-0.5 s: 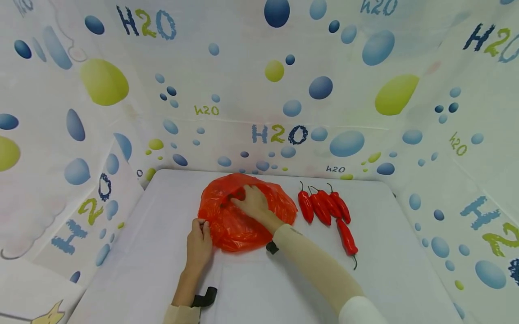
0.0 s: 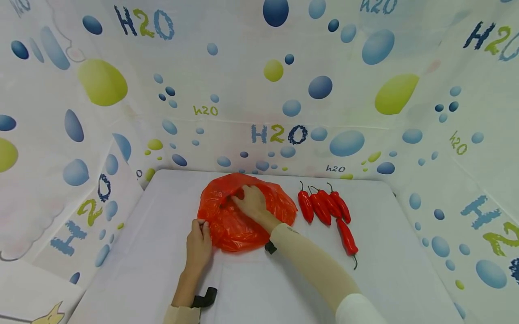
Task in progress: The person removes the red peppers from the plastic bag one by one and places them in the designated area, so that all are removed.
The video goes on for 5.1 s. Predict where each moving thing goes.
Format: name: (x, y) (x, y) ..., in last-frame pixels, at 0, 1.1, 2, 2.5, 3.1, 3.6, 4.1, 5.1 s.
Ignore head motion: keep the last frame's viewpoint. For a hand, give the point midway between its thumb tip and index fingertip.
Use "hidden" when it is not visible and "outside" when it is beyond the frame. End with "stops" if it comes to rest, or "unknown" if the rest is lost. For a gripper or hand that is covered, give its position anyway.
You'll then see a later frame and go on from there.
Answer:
red pepper: (238, 193) (240, 192) (241, 191) (245, 191) (252, 194) (259, 196) (267, 198) (284, 209)
right hand: (230, 194) (232, 192) (237, 191) (243, 194) (250, 199) (259, 203) (269, 207) (284, 219)

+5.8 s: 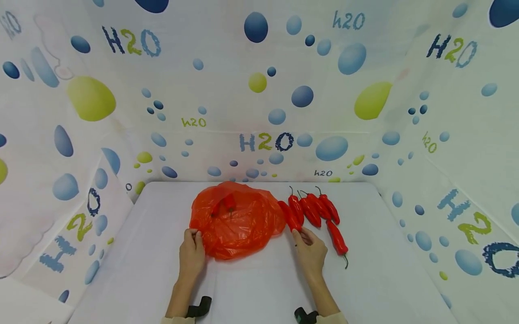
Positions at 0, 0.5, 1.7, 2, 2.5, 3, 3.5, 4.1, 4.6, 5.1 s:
red pepper: (290, 217) (305, 224) (328, 236) (329, 237) (329, 237) stops
right hand: (291, 227) (303, 232) (327, 247) (329, 249) (327, 251) (327, 251) (328, 246) (315, 234) (300, 226) (284, 217)

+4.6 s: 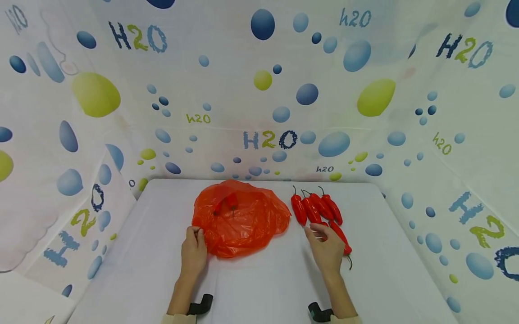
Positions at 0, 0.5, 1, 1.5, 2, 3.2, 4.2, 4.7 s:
right hand: (302, 226) (287, 217) (272, 212) (259, 211) (249, 212) (235, 209) (227, 207) (227, 208)

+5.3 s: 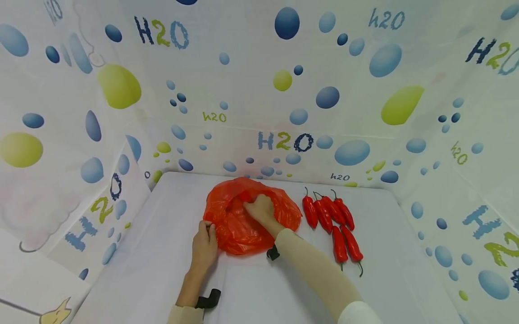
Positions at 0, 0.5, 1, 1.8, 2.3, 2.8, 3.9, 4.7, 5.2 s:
red pepper: (247, 197) (249, 197) (251, 200) (258, 201) (263, 204) (274, 208) (313, 228) (325, 240) (326, 242)
right hand: (241, 205) (246, 205) (249, 208) (257, 211) (262, 216) (273, 222) (308, 241) (320, 252) (320, 256)

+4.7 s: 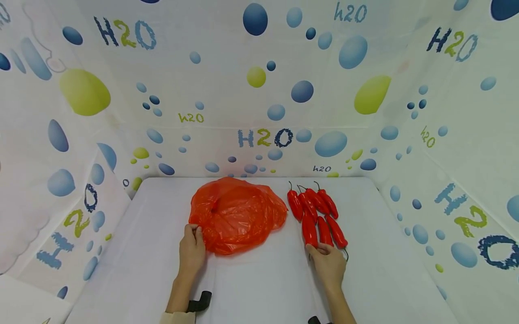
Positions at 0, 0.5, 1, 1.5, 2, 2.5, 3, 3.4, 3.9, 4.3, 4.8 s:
right hand: (306, 244) (306, 247) (309, 247) (310, 237) (288, 221) (270, 211) (253, 206) (244, 203) (234, 202) (224, 203) (217, 203)

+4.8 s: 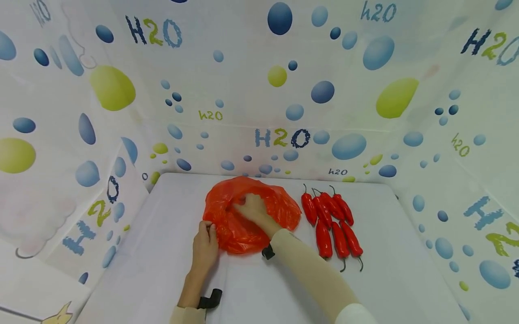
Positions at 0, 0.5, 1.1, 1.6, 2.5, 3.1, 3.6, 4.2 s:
red pepper: hidden hidden (225, 203) (226, 204) (230, 204) (235, 203) (244, 200) (252, 198)
right hand: (231, 202) (226, 203) (225, 206) (227, 205) (230, 204) (234, 206) (241, 206) (252, 207)

